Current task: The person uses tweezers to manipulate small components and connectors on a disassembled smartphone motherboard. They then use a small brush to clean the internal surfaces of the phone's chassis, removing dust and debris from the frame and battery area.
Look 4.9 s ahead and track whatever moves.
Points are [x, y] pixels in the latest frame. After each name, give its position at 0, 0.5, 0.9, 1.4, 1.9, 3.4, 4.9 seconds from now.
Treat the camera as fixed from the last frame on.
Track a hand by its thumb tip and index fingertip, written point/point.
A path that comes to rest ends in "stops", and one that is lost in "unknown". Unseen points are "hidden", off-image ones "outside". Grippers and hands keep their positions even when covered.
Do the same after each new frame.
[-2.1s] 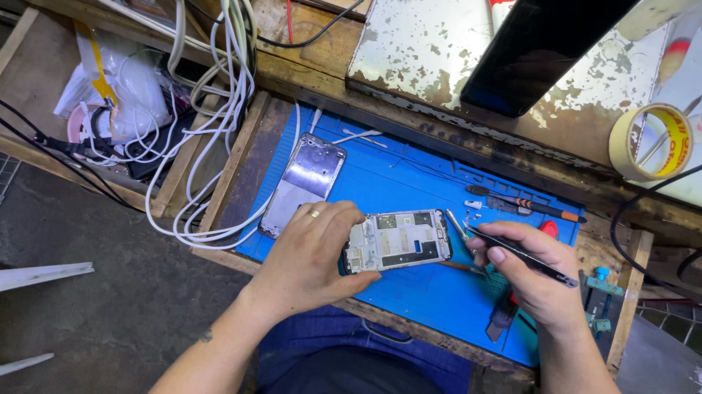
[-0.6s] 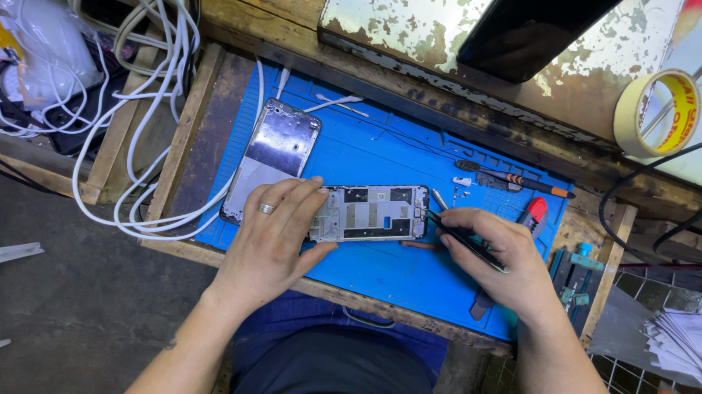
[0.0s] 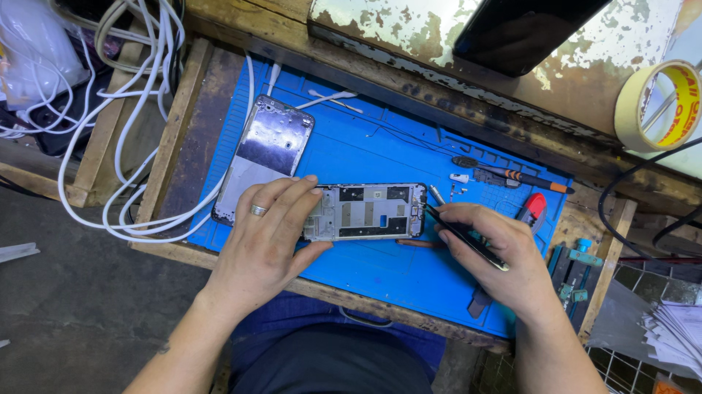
silver phone chassis frame: [363, 212] [363, 213] [363, 212] [364, 212] [364, 211] [363, 212] [389, 221]
black tweezers: [467, 240] [467, 241] [470, 244] [470, 246] [468, 249] [470, 244] [488, 243]
left hand: [327, 250]/[317, 191] [328, 249]/[317, 190] [328, 250]/[316, 189] [329, 249]/[318, 190] [330, 247]/[318, 188] [330, 247]/[319, 193] outside
right hand: [444, 236]/[443, 215] [443, 238]/[443, 218] [447, 246]/[446, 229] [443, 245]/[441, 228] [444, 252]/[440, 236] [447, 245]/[445, 228] [467, 246]/[465, 225]

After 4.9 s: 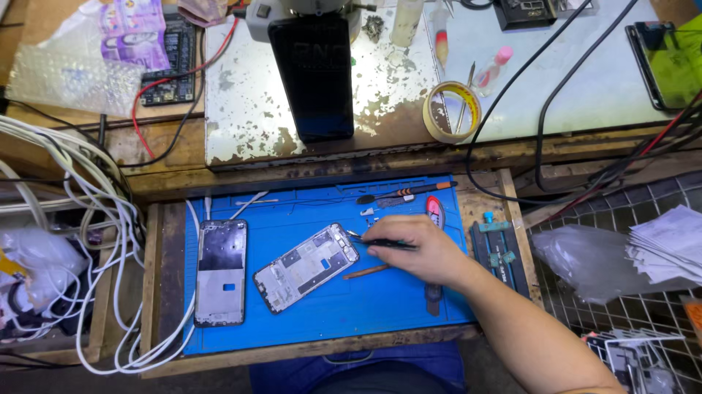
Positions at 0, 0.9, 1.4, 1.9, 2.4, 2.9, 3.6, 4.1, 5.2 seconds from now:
silver phone chassis frame: [306, 268] [306, 268] [306, 268] [306, 268] [306, 268] [306, 268] [300, 257] [301, 246] [328, 239]
black tweezers: [386, 243] [383, 257] [394, 237] [373, 211] [375, 204] [379, 208] [370, 208] [358, 222] [373, 213]
left hand: [282, 379]/[260, 347] [318, 325]/[306, 311] [290, 262]/[274, 259] [301, 204]/[291, 193] [321, 215]/[306, 189] [321, 207]/[311, 181] [285, 292]/[265, 247] [285, 281]/[263, 227] [305, 264]/[297, 204]
right hand: [372, 252]/[365, 238] [369, 267]/[360, 252] [376, 247]/[373, 228] [355, 218]/[352, 206] [358, 213]/[354, 200] [359, 217]/[354, 205] [354, 216]/[345, 205] [345, 225]/[335, 213] [355, 217]/[351, 205]

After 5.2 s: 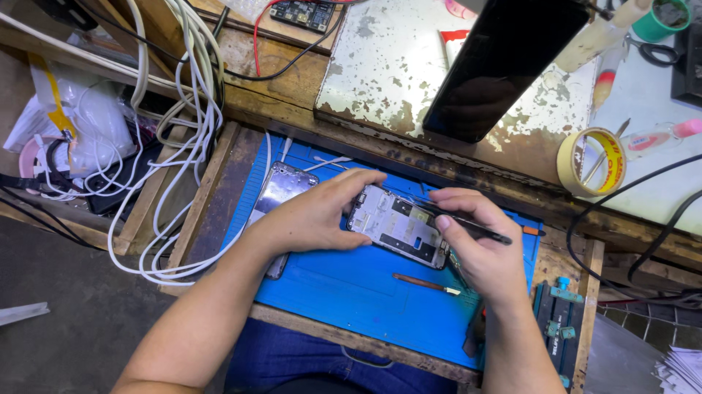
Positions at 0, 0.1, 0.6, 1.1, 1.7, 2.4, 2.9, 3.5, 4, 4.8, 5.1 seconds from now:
silver phone chassis frame: [399, 227] [399, 227] [377, 211] [377, 212] [377, 213] [378, 213] [378, 212] [379, 212] [378, 209] stops
black tweezers: [463, 221] [480, 218] [482, 223] [474, 222] [468, 226] [466, 235] [463, 234] [470, 229] [491, 226] [489, 219] [489, 220]
left hand: [367, 243]/[384, 178] [362, 245]/[378, 183] [339, 231]/[353, 168] [333, 225]/[353, 169] [333, 225]/[352, 171] [334, 225]/[353, 170] [335, 225]/[353, 172] [336, 225]/[353, 172] [340, 223]/[353, 169] stops
right hand: [441, 218]/[441, 203] [455, 213]/[454, 203] [456, 223]/[453, 209] [456, 229]/[453, 217] [451, 233]/[447, 219] [455, 247]/[447, 232] [447, 245]/[441, 229] [457, 238]/[451, 224] [480, 235]/[477, 221] [478, 228]/[474, 218] [477, 228]/[473, 218]

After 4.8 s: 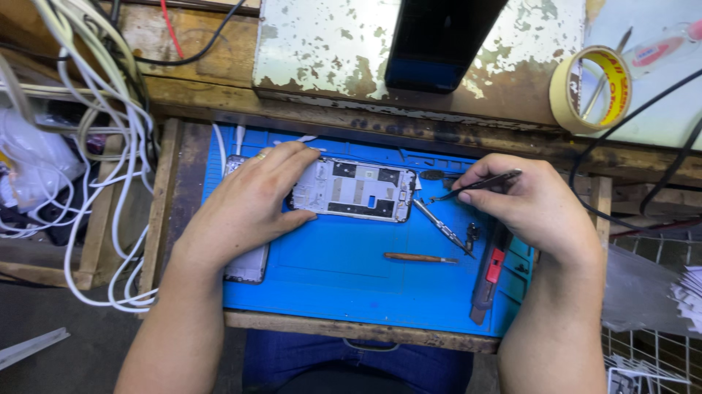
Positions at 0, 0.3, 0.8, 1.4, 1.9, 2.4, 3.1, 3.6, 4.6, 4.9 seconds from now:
silver phone chassis frame: [352, 189] [351, 188] [351, 190] [351, 185] [357, 185] [360, 184] [361, 193] [372, 216] [373, 222] [373, 222]
black tweezers: [478, 185] [478, 185] [490, 182] [522, 187] [501, 199] [496, 199] [518, 208] [416, 198] [425, 199] [423, 198]
small black flex strip: hidden hidden hidden hidden hidden hidden [451, 209] [358, 225] [371, 203] [375, 202]
left hand: [310, 216]/[315, 151] [309, 217]/[316, 150] [300, 214]/[318, 150] [301, 214]/[319, 142] [306, 212]/[323, 144] [308, 211]/[325, 143] [322, 223]/[334, 156] [329, 235]/[347, 193] [362, 195]/[354, 197] [360, 191]/[353, 195]
right hand: [466, 197]/[461, 185] [466, 197]/[460, 186] [473, 193]/[471, 180] [497, 190]/[508, 179] [481, 198]/[491, 191] [473, 201]/[479, 190] [493, 211]/[507, 199] [402, 210]/[406, 200] [406, 195]/[393, 197] [393, 209]/[393, 206]

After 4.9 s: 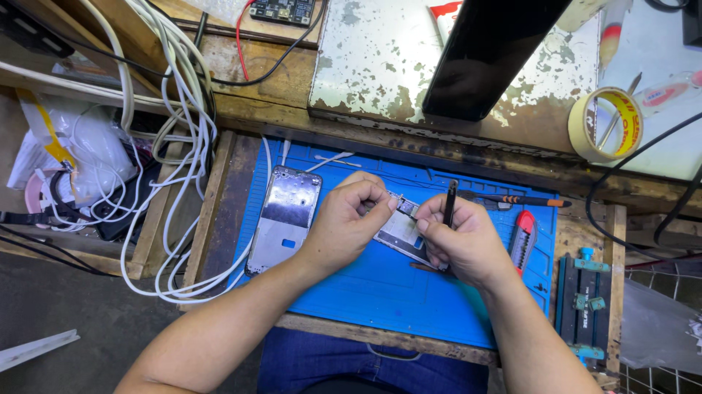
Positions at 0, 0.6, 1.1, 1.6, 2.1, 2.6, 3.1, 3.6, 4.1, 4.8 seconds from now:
left hand: [394, 203]/[387, 207] [399, 210]/[399, 218] [399, 215]/[396, 221] stops

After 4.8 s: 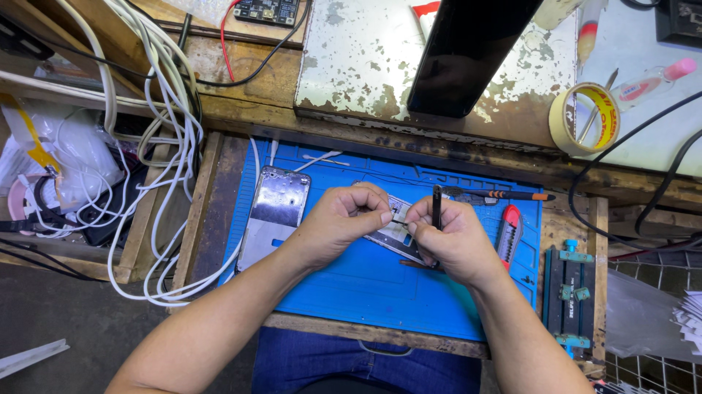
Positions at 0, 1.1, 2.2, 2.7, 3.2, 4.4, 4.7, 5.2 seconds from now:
silver phone chassis frame: [394, 230] [394, 230] [394, 230] [394, 230] [394, 230] [394, 230] [407, 222] [392, 218]
black tweezers: [437, 216] [435, 217] [433, 213] [584, 146] hidden [564, 148] [505, 177] [480, 199]
small black flex strip: [399, 222] [400, 223] [398, 221] [534, 115] hidden hidden hidden hidden
left hand: [388, 218]/[387, 220] [391, 220]/[386, 222] [388, 219]/[385, 221] [382, 207]/[387, 204] [378, 207]/[383, 199] [372, 206]/[370, 191] [386, 241]/[393, 194] [371, 245]/[382, 183]
right hand: [411, 227]/[410, 229] [408, 227]/[408, 227] [406, 225]/[408, 225] [543, 135]/[539, 140] [511, 20]/[501, 28] [536, 136]/[529, 125] [487, 180]/[496, 164] [483, 216]/[490, 203]

